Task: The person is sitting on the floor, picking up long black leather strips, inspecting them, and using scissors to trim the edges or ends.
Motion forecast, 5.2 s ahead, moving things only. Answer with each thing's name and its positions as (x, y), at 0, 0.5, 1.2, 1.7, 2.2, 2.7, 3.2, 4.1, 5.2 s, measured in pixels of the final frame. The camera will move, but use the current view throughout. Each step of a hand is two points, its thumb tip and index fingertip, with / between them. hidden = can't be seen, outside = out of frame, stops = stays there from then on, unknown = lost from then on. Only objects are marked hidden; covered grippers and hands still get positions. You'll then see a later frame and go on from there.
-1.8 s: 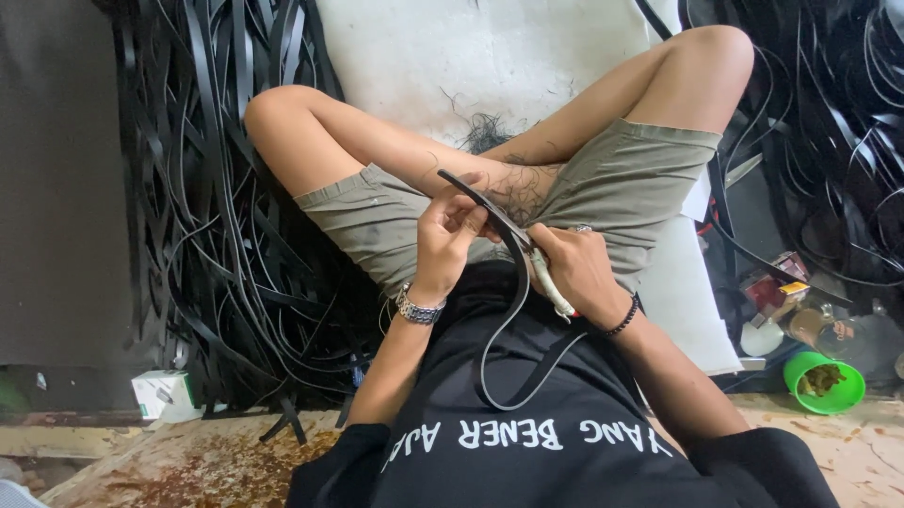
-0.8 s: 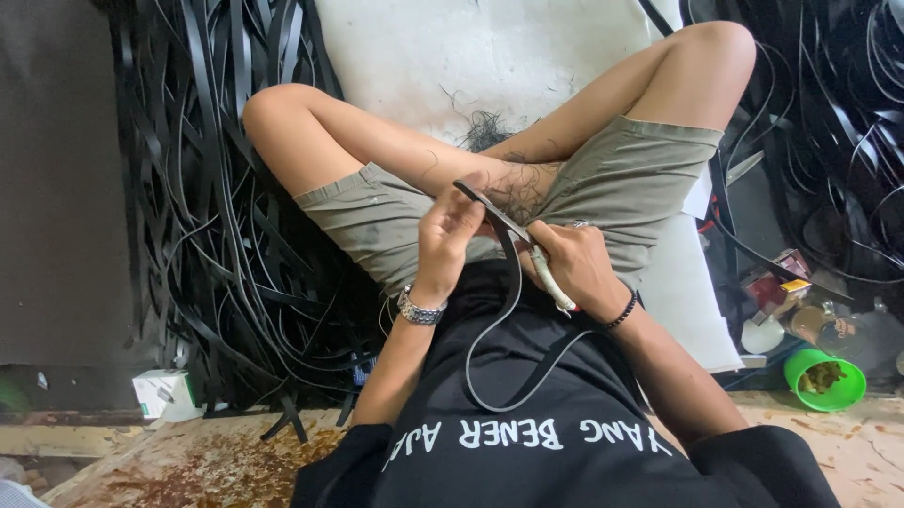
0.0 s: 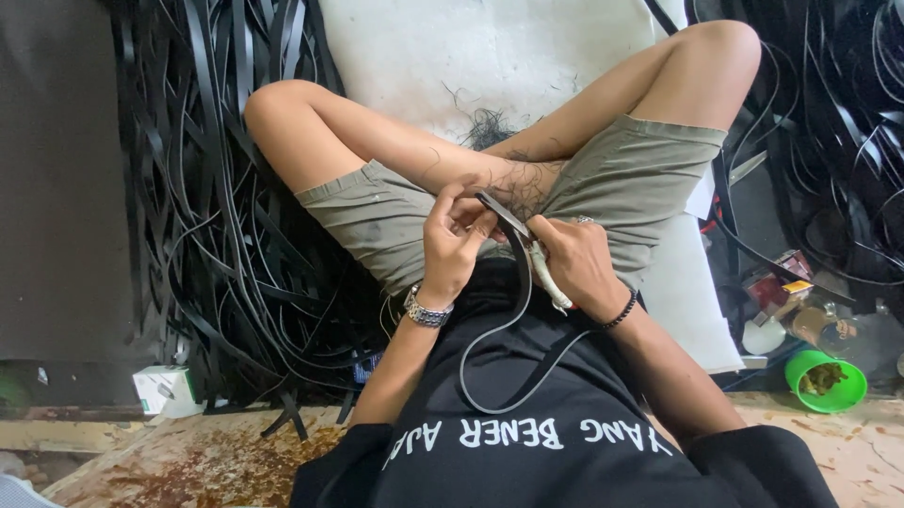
long black leather strip: (487, 411) (488, 411) (495, 406) (531, 349) (634, 178) outside (454, 118) (392, 120) (261, 103)
scissors with red and white wrapped handles: (534, 250) (536, 249) (569, 213) (605, 207) (618, 207) stops
left hand: (494, 212)/(479, 176) (496, 217)/(481, 194) (483, 199)/(474, 172) (454, 87)/(443, 79) (430, 73)/(432, 73) (445, 155)/(444, 118) (443, 144)/(434, 125) (421, 168)/(384, 138) (407, 110)/(433, 158)
right hand: (530, 245)/(541, 240) (525, 247)/(544, 244) (561, 216)/(574, 203) (591, 227)/(612, 192) (653, 222)/(654, 199) outside (428, 80)/(393, 63) (393, 26)/outside (598, 173)/(586, 169)

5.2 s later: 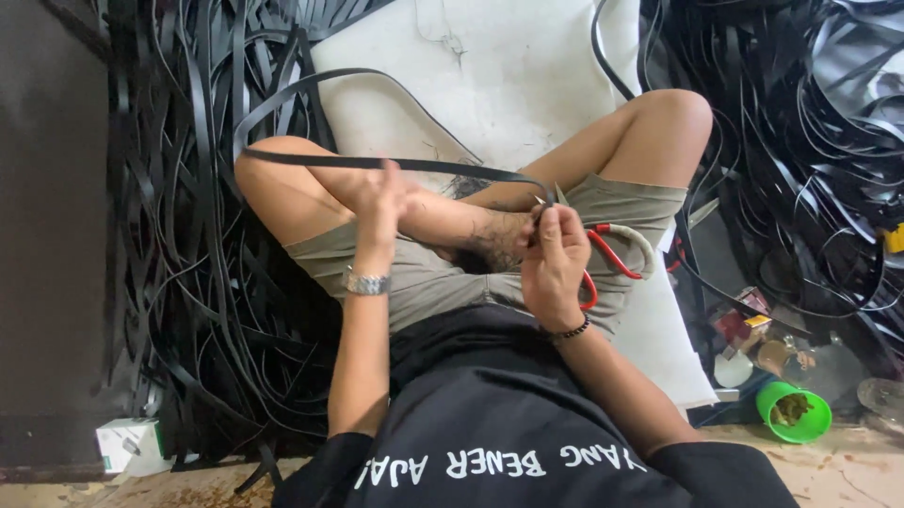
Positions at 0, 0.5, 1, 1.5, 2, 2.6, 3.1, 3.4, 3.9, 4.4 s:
long black leather strip: (251, 152) (334, 150) (376, 180) (378, 176) (386, 173) (397, 170) (400, 170) (401, 170) (405, 172) (400, 165)
scissors with red and white wrapped handles: (586, 237) (586, 237) (586, 237) (567, 249) (512, 314) (514, 321) (512, 317) (513, 317) (523, 299) (536, 302)
left hand: (383, 157)/(408, 199) (499, 212)/(504, 230) (458, 241)/(451, 222) (449, 259)/(442, 245) (458, 273)/(442, 248) (462, 274)/(445, 254) (470, 282)/(454, 258) (471, 284)/(455, 260) (476, 272)/(469, 257) (458, 258)/(444, 235)
right hand: (554, 210)/(543, 206) (513, 245)/(506, 243) (501, 287)/(497, 284) (564, 277)/(578, 235) (506, 328)/(495, 289) (506, 321)/(508, 306) (510, 329)/(507, 300) (513, 318)/(510, 306) (500, 302)/(510, 307) (521, 303)/(526, 282)

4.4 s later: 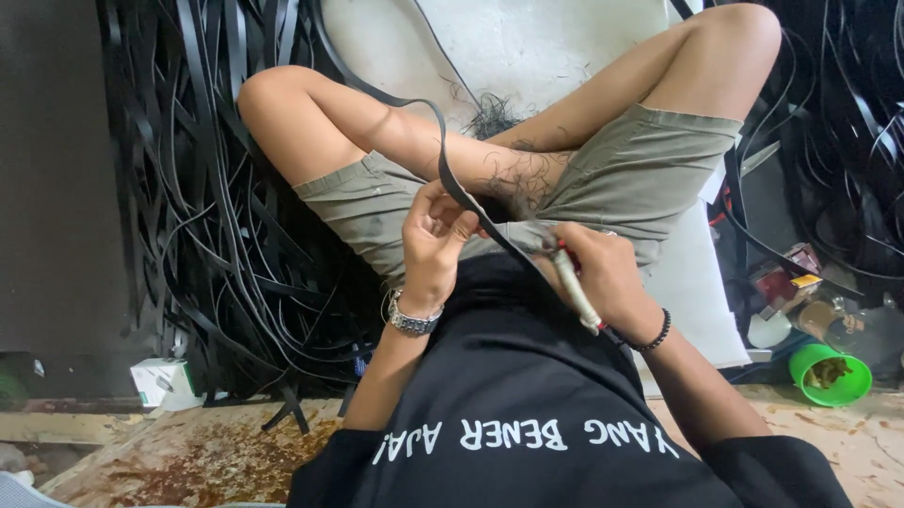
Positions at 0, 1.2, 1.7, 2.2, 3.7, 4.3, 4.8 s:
long black leather strip: (410, 102) (423, 99) (399, 117) (393, 107) (393, 108) (390, 108) (334, 191)
scissors with red and white wrapped handles: (562, 261) (538, 266) (553, 246) (575, 250) (536, 261) (542, 244) (612, 223)
left hand: (475, 212)/(460, 185) (500, 238)/(472, 202) (508, 236)/(485, 203) (470, 217)/(449, 177) (491, 235)/(456, 190) (465, 205)/(441, 164) (446, 214)/(439, 228)
right hand: (544, 263)/(552, 240) (530, 263)/(543, 261) (527, 246)/(534, 250) (556, 253)/(566, 241) (527, 256)/(539, 250) (522, 251)/(527, 244) (591, 210)/(588, 204)

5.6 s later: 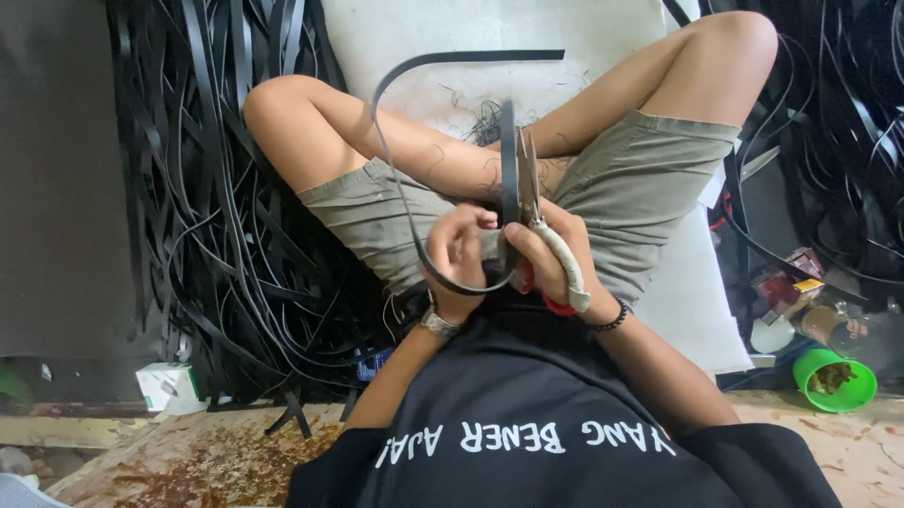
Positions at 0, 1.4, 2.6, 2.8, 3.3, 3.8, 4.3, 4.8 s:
long black leather strip: (417, 237) (430, 285) stops
scissors with red and white wrapped handles: (540, 226) (541, 268) stops
left hand: (472, 217)/(477, 213) (476, 225)/(457, 202) (491, 238)/(469, 207) (493, 242)/(473, 206) (496, 246)/(451, 197) (480, 229)/(444, 189) (483, 229)/(446, 193) (481, 232)/(443, 197)
right hand: (516, 220)/(516, 244) (531, 266)/(543, 260) (534, 263)/(544, 254) (531, 264)/(541, 250) stops

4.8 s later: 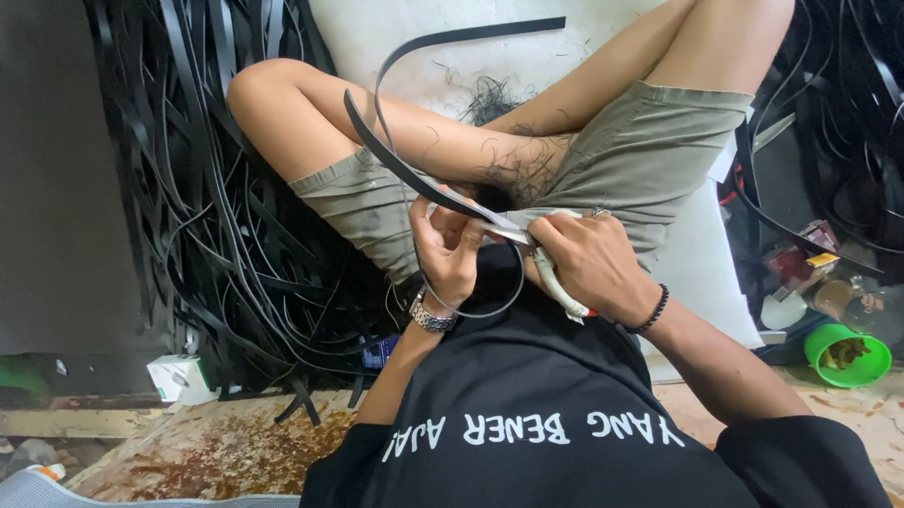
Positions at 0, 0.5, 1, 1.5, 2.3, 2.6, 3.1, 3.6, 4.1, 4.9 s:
long black leather strip: (428, 285) (428, 285) (426, 286) (426, 288) (429, 288) (430, 288) (428, 289) (421, 281) (409, 295) (369, 127)
scissors with red and white wrapped handles: (541, 253) (540, 252) (543, 253) (544, 253) (541, 252) (541, 249) (562, 237) (629, 203) stops
left hand: (477, 223)/(437, 187) (480, 222)/(440, 188) (485, 223)/(445, 187) (488, 225)/(450, 186) (495, 227)/(460, 187) (497, 228)/(464, 186) (498, 226)/(468, 183) (483, 200)/(448, 150) (486, 197)/(492, 150) (466, 203)/(467, 189)
right hand: (525, 254)/(538, 238) (531, 250)/(543, 240) (536, 250)/(547, 243) (531, 250)/(543, 240) (539, 245)/(544, 239) (531, 248)/(543, 238) (544, 232)/(560, 230) (626, 221)/(645, 184) (547, 241)/(544, 190) (513, 241)/(537, 238)

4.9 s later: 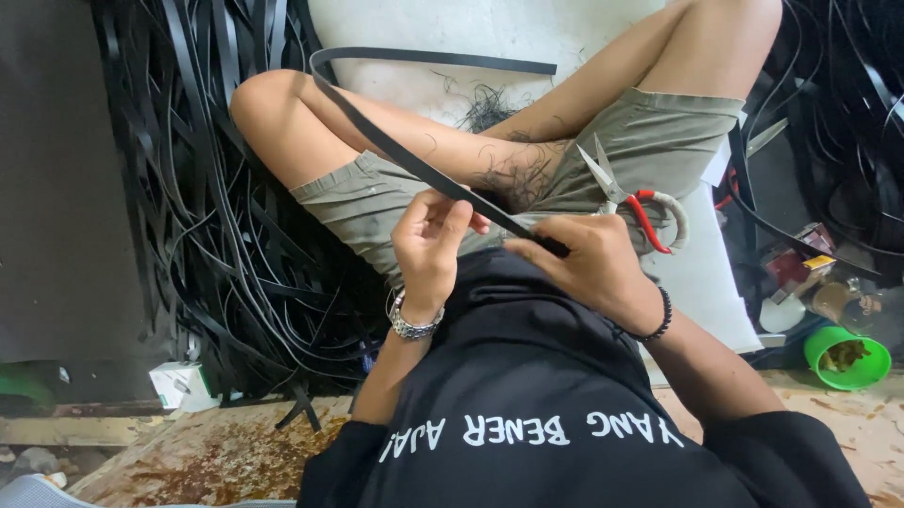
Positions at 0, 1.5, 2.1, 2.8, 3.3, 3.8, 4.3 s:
long black leather strip: (370, 131) (361, 114) (368, 108) (373, 146) (372, 150) (385, 126) (388, 126)
scissors with red and white wrapped handles: (623, 202) (582, 235) (550, 277) (534, 266) (531, 262) (536, 262) (553, 245)
left hand: (466, 206)/(467, 192) (452, 198)/(453, 187) (443, 194)/(437, 173) (455, 212)/(437, 199) (463, 212)/(442, 200) (481, 229)/(457, 196) (493, 237)/(470, 196)
right hand: (513, 244)/(536, 241) (555, 267)/(558, 214) (528, 280)/(537, 257) (514, 273)/(517, 237) (522, 258)/(530, 252) (525, 256)/(529, 245) (530, 245)/(528, 245)

